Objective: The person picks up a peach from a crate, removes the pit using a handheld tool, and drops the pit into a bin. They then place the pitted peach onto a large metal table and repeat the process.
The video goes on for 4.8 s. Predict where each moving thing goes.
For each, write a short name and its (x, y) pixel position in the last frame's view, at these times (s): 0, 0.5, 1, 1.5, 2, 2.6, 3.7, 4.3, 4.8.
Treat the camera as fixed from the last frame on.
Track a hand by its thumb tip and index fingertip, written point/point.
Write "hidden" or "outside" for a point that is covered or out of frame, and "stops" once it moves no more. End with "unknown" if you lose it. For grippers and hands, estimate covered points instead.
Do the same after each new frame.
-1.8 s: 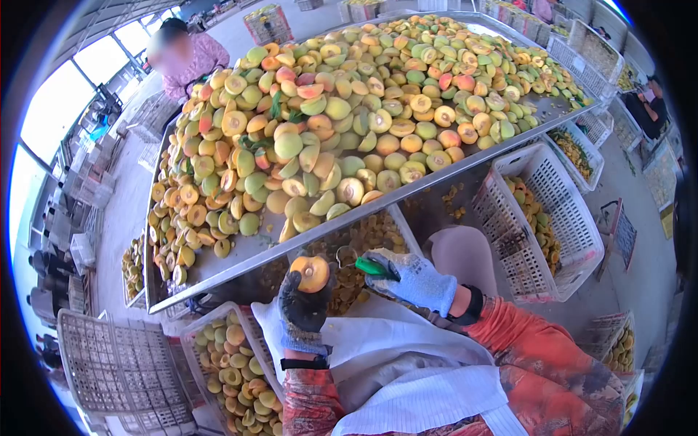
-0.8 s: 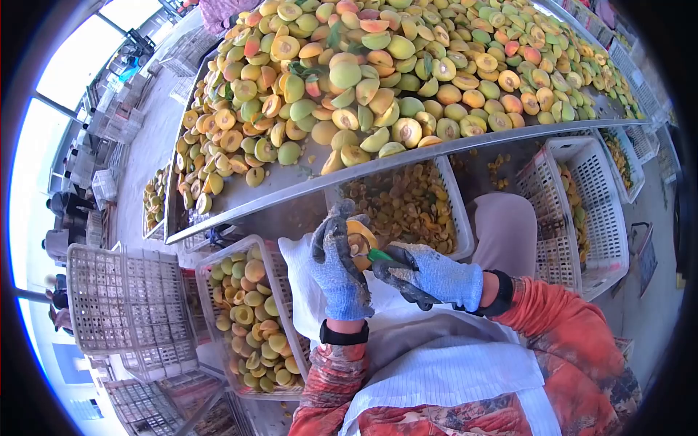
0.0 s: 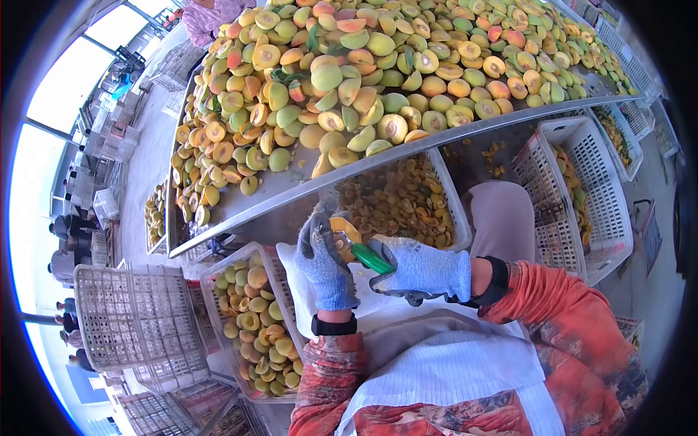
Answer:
green-handled pitting tool: (366, 255) (374, 249) (397, 186) (358, 210) (350, 243) (390, 206) (411, 203) (374, 222) (340, 247)
orange peach half: (344, 237) (352, 229) (328, 211) (345, 208) (334, 222) hidden hidden hidden hidden
yellow-orange peach half: (322, 166) (322, 166) (322, 166) (322, 166) (322, 166) (322, 166) (249, 215) (280, 251) (315, 246)
left hand: (328, 222)/(324, 212) (324, 210)/(330, 196) (300, 198)/(320, 184) (323, 189)/(338, 181) (313, 207)/(325, 198) (237, 286)/(229, 280) (242, 216)/(245, 202) (257, 242)/(276, 218) (289, 230)/(310, 214)
right hand: (379, 285)/(373, 268) (390, 281)/(376, 271) (409, 208)/(403, 209) (388, 218)/(370, 197) (363, 257)/(350, 236) (389, 226)/(390, 198) (424, 229)/(412, 203) (388, 237)/(376, 217) (350, 266)/(351, 236)

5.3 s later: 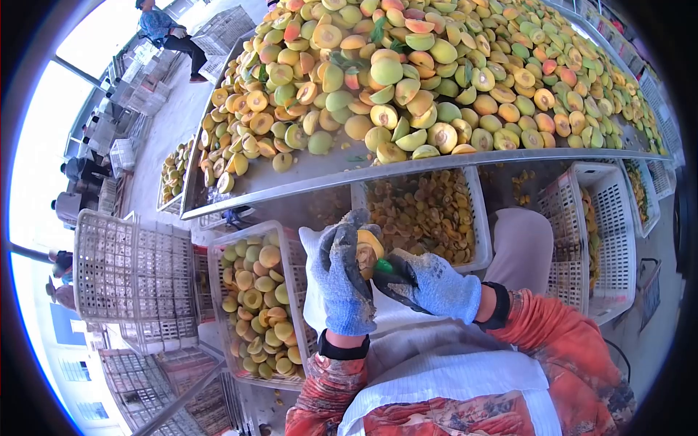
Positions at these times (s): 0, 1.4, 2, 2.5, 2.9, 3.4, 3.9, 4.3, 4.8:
green-handled pitting tool: (383, 266) (406, 251) (436, 234) (440, 208) (385, 243) (418, 230) (427, 234) (464, 217) (476, 205)
yellow-orange peach half: (368, 250) (392, 229) (418, 205) (375, 200) (364, 219) hidden hidden hidden hidden
left hand: (347, 233)/(360, 218) (380, 210)/(381, 203) (415, 182)/(414, 177) (388, 192)/(379, 175) (347, 202)/(351, 196) (264, 339)/(254, 333) (279, 262)/(270, 248) (391, 135)/(369, 127) (362, 134)/(349, 131)
right hand: (383, 285)/(391, 268) (416, 286)/(402, 271) (443, 258)/(418, 251) (443, 225)/(450, 204) (401, 261)/(388, 232) (417, 250)/(413, 232) (424, 256)/(431, 230) (463, 232)/(466, 211) (475, 224)/(480, 199)

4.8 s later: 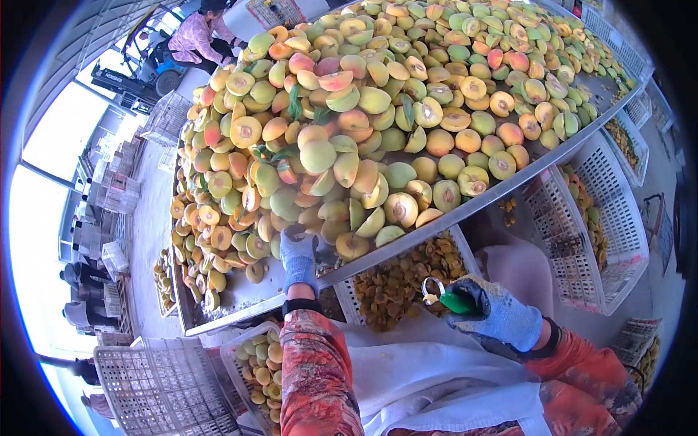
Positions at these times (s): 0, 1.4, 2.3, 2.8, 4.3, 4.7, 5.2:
green-handled pitting tool: (449, 300) (372, 351) (377, 380) (372, 383) (396, 323) (377, 340) (412, 325)
yellow-green peach half: hidden (348, 353) (354, 354) (352, 357) (359, 331) (362, 325) (276, 366)
left hand: (317, 231)/(304, 228) (334, 350)/(334, 326) (347, 351)/(330, 337) (340, 353)/(333, 337) (347, 324)/(354, 302) (335, 314)/(353, 301) (261, 360)/(261, 350)
right hand: (451, 322)/(453, 291) (393, 368)/(381, 340) (381, 401)/(380, 383) (382, 408)/(374, 386) (415, 334)/(406, 309) (406, 345)/(388, 326) (410, 347)/(404, 319)

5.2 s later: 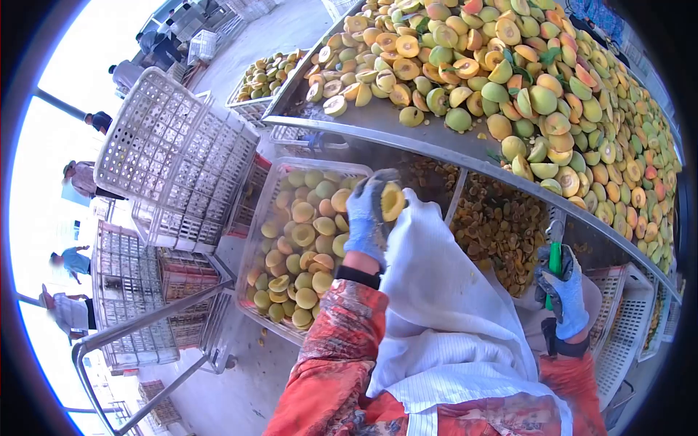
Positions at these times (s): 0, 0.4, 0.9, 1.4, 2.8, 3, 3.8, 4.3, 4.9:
green-handled pitting tool: (555, 254) (529, 243) (530, 239) (555, 269) (534, 293) (526, 302) hidden hidden hidden
yellow peach half: hidden hidden hidden hidden (429, 202) (426, 214) (408, 230) outside (488, 174)
left hand: (382, 182)/(390, 174) (286, 223)/(279, 216) (444, 103)/(436, 77) (462, 115)/(460, 96) (422, 190)/(443, 177) (417, 200)/(438, 186) (414, 222)/(420, 201) outside (494, 160)/(493, 144)
right hand: (540, 270)/(549, 246) (521, 260)/(528, 243) (522, 256)/(534, 232) (552, 290)/(555, 266) (528, 321)/(538, 287) (523, 325)/(533, 291) unknown

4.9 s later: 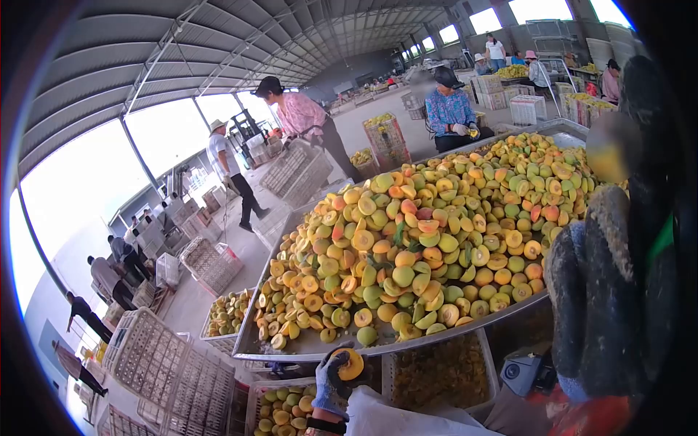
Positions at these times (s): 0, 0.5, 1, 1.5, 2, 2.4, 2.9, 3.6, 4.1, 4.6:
green-handled pitting tool: (661, 238) (451, 323) (400, 374) (400, 384) (411, 387) (409, 390) (422, 386) (451, 359) (403, 372) (397, 392)
yellow peach half: (348, 363) (368, 360) (384, 368) (391, 368) (401, 371) (401, 372) (409, 367) (378, 366) (384, 370) (383, 376)
left hand: (344, 356)/(348, 345) (337, 351)/(365, 341) (373, 364)/(373, 356) (379, 364)/(379, 355) (395, 360)/(392, 351) (393, 363)/(391, 354) (402, 353)/(409, 346) (363, 353)/(376, 348) (366, 360)/(380, 354) (363, 364)/(375, 358)
right hand: (443, 341)/(430, 289) (454, 348)/(451, 319) (407, 388)/(410, 364) (395, 400)/(402, 396) (406, 407)/(412, 391) (406, 408)/(409, 396) (423, 404)/(410, 393) (454, 368)/(459, 357) (413, 382)/(410, 363) (400, 404)/(394, 391)

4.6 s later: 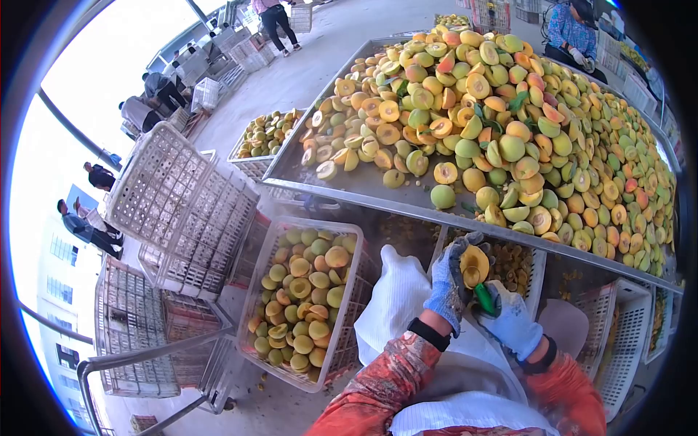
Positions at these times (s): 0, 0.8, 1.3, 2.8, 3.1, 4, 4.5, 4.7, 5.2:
green-handled pitting tool: (482, 294) (528, 277) (523, 264) (496, 304) (499, 311) (498, 307) (501, 306) (508, 304) (504, 299)
green peach half: (442, 196) (446, 194) (471, 219) (478, 263) (485, 267) (493, 266) (494, 264) (498, 264) (492, 270)
left hand: (457, 239)/(470, 236) (456, 205)/(447, 179) (468, 198)/(477, 189) (486, 261)/(478, 240) (490, 268)/(484, 247) (499, 265)/(495, 250) (498, 253)/(494, 242) (498, 254)/(497, 240) (488, 247)/(490, 239)
right hand: (477, 311)/(480, 292) (520, 296)/(527, 273) (520, 285)/(532, 255) (479, 326)/(488, 295) (483, 340)/(486, 303) (483, 336)/(483, 312) (487, 337)/(484, 308) (498, 338)/(495, 315) (497, 324)/(497, 308)

